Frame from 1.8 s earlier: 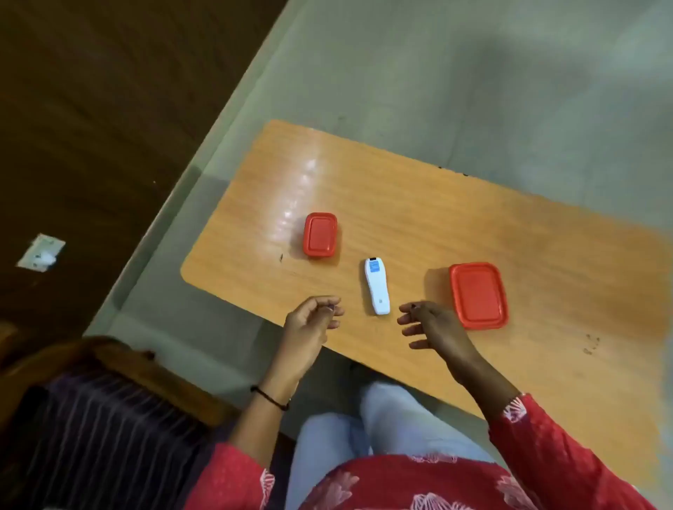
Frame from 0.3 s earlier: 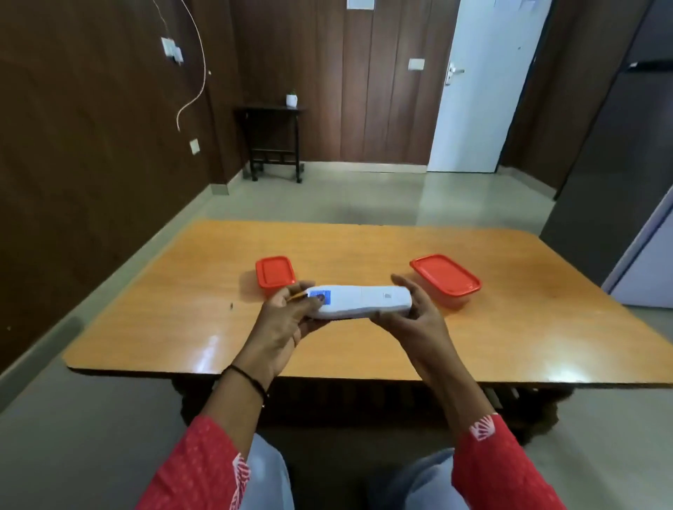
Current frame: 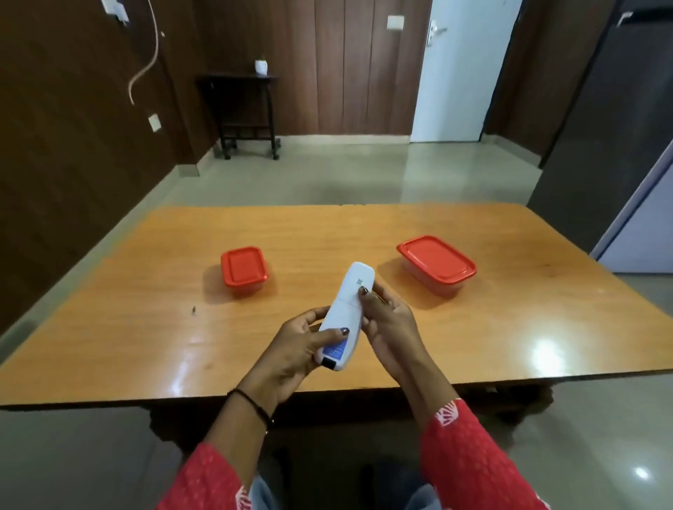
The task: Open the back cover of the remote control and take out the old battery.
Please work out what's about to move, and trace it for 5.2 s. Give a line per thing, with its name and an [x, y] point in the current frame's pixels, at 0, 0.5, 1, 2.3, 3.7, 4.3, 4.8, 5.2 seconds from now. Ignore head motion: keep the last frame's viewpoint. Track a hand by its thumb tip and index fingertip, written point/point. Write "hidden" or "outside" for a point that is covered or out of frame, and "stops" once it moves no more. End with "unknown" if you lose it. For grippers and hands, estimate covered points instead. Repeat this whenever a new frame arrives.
white remote control: [346, 315] [349, 311] [345, 311] [329, 333] [340, 324] [336, 315] [316, 300] [337, 298]
white battery cover: [357, 284] [349, 284] [344, 283] [352, 317] [393, 305] stops
blue battery: hidden hidden hidden hidden [343, 298] [346, 298] [330, 305] [344, 302]
blue battery: hidden hidden hidden hidden [348, 301] [351, 302] [333, 302] [339, 305]
left hand: [347, 333]/[339, 311] [351, 316]/[344, 303] [348, 319]/[341, 304] [333, 327]/[338, 310] [341, 322]/[333, 304] [340, 339]/[330, 286] [300, 290]/[297, 277] [338, 312]/[335, 286]
right hand: [361, 293]/[362, 277] [349, 298]/[342, 294] [344, 295]/[339, 289] [355, 326]/[340, 301] [355, 303]/[351, 285] [355, 300]/[355, 285] [339, 307]/[336, 296] [341, 307]/[345, 305]

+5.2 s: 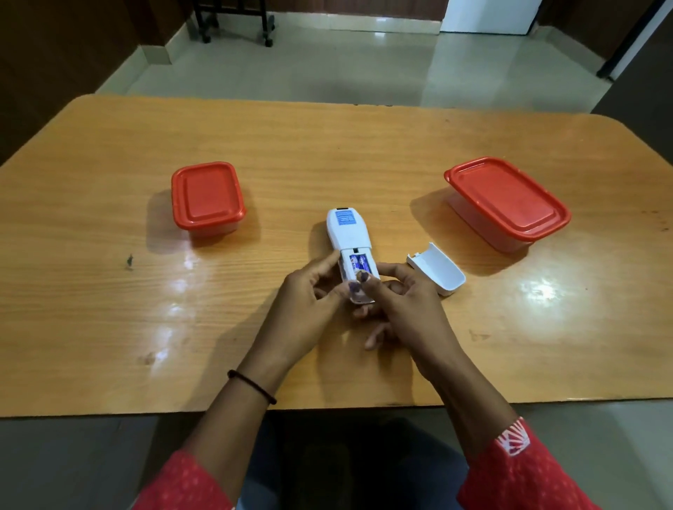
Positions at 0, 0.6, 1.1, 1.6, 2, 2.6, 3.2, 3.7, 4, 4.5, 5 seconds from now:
blue battery: [364, 264] [357, 280] [356, 281] [357, 283] [358, 284] [356, 283] [354, 282] [401, 274] [404, 284] stops
blue battery: [355, 265] [348, 283] [348, 283] [348, 283] [348, 283] [348, 283] [348, 283] [348, 283] [348, 283] [389, 266] [437, 246]
left hand: [354, 280]/[351, 236] [373, 309]/[341, 240] [366, 307]/[345, 247] [366, 309]/[346, 247] [366, 306]/[347, 245] [362, 310]/[345, 249] [370, 306]/[345, 248] [381, 319]/[347, 246] [369, 312]/[347, 243] [359, 310]/[344, 249] [369, 313]/[344, 247]
right hand: [359, 272]/[364, 265] [363, 283]/[366, 280] [362, 270]/[354, 263] [360, 262]/[358, 266] [377, 270]/[360, 264] [351, 256]/[354, 266] [357, 271]/[351, 276] [409, 285]/[403, 279] [389, 272]/[387, 265] [347, 261]/[353, 270] [442, 239]/[447, 226]

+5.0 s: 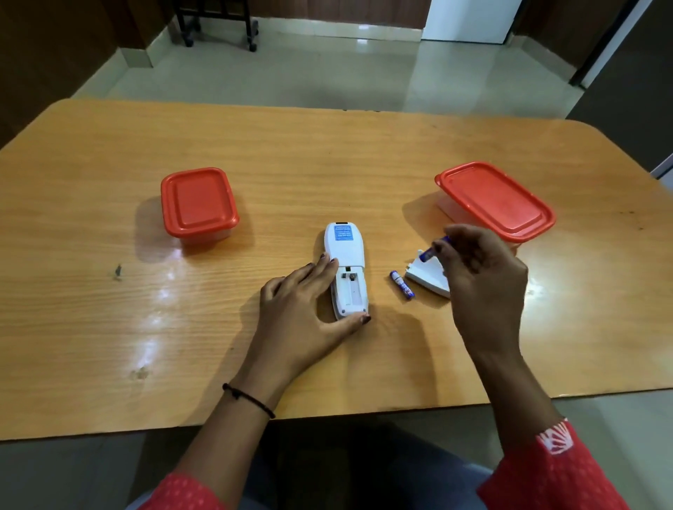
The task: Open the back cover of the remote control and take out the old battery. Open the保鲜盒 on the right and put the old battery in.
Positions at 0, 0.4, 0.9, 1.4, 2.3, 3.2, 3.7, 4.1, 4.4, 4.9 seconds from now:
blue battery: [434, 249] [424, 302] [433, 308] stops
large clear food container: [482, 223] [482, 223] [482, 223] [511, 195] outside hidden hidden hidden hidden outside
large red lid: [495, 201] [495, 201] [495, 201] [517, 160] outside outside outside outside outside [546, 331]
left hand: [369, 317]/[341, 251] [373, 315]/[346, 248] [375, 273]/[366, 242] [394, 281]/[385, 247] outside unknown
right hand: [439, 242]/[443, 229] [431, 311]/[436, 312] [491, 237]/[517, 210] [514, 233]/[533, 188] outside unknown

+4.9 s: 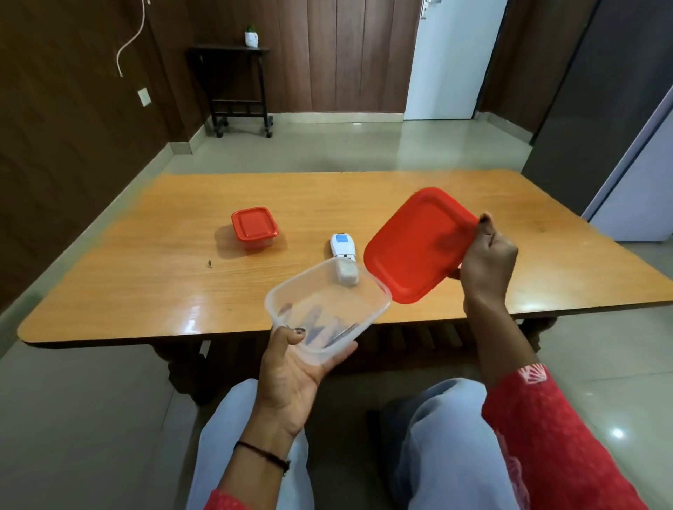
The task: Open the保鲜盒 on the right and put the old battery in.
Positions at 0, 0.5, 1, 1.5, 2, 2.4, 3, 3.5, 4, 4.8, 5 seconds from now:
blue battery: [378, 264] [378, 264] [378, 264] [378, 264] [378, 264] [377, 259] [435, 257] [438, 280] stops
blue battery: [396, 273] [396, 273] [396, 273] [396, 273] [414, 272] [429, 271] [455, 269] [466, 278] stops
large clear food container: [328, 309] [355, 272] [431, 274] [459, 273] [467, 263] [467, 263] [467, 263] [467, 263] [468, 272] stops
large red lid: [423, 244] [486, 256] [495, 264] [503, 257] [503, 257] [503, 257] [503, 257] [503, 257] [504, 262] [547, 219] [489, 245]
left hand: [308, 336]/[303, 293] [316, 277]/[321, 268] [397, 272]/[398, 266] [424, 268]/[419, 268] [378, 257]/[375, 254] [378, 255]/[364, 265] [432, 259]/[424, 263] [423, 263]/[425, 250] [416, 277]/[414, 275] [431, 283]/[422, 277] [417, 269]/[409, 269]
right hand: [491, 212]/[464, 233] [505, 276]/[496, 277] [490, 280]/[514, 282] [507, 276]/[502, 268] [402, 255]/[401, 257] [395, 252]/[402, 262] [455, 269]/[455, 268] [499, 260]/[494, 253] [499, 285]/[501, 280] [580, 260]/[590, 250] [523, 274]/[523, 270]

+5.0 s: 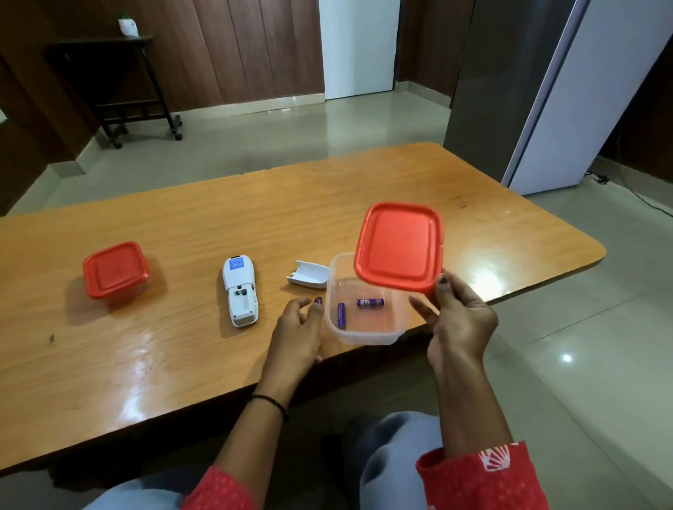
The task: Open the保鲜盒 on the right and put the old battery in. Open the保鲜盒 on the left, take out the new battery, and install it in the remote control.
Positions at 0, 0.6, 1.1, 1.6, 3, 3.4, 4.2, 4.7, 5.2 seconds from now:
large clear food container: [367, 303] [369, 337] [368, 340] [373, 324] [349, 328] [405, 205] [412, 153] stops
large red lid: [399, 246] [370, 293] [368, 295] [373, 306] [345, 312] [404, 184] [411, 138] stops
left hand: [318, 296]/[314, 292] [329, 294]/[336, 292] [333, 298]/[348, 315] [337, 318]/[347, 304] [280, 226]/[301, 266] [359, 172]/[363, 172] [396, 143]/[393, 147] [391, 146]/[394, 147] [319, 109]/[330, 107]
right hand: [440, 278]/[440, 270] [419, 304]/[405, 311] [412, 304]/[404, 308] [421, 293]/[407, 302] [405, 274]/[398, 332] [444, 200]/[443, 195] [436, 138]/[435, 138] [443, 139]/[441, 138] [366, 110]/[356, 103]

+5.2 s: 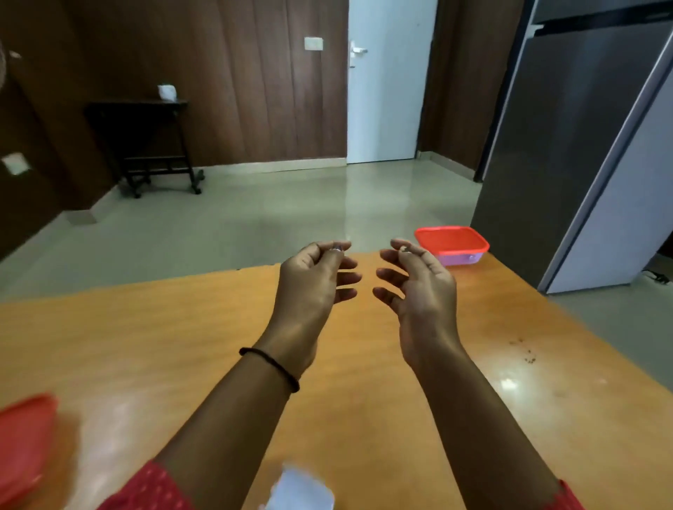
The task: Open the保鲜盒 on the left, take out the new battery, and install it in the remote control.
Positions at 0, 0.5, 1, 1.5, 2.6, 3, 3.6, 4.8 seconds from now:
small clear food container: [23, 484] [23, 484] [18, 488] outside outside outside outside outside
small red lid: [21, 444] [21, 444] [9, 446] outside outside outside [32, 503] outside
left hand: [334, 248]/[351, 244] outside outside outside outside outside outside outside
right hand: [405, 251]/[391, 240] outside outside/[53, 464] outside outside outside outside outside

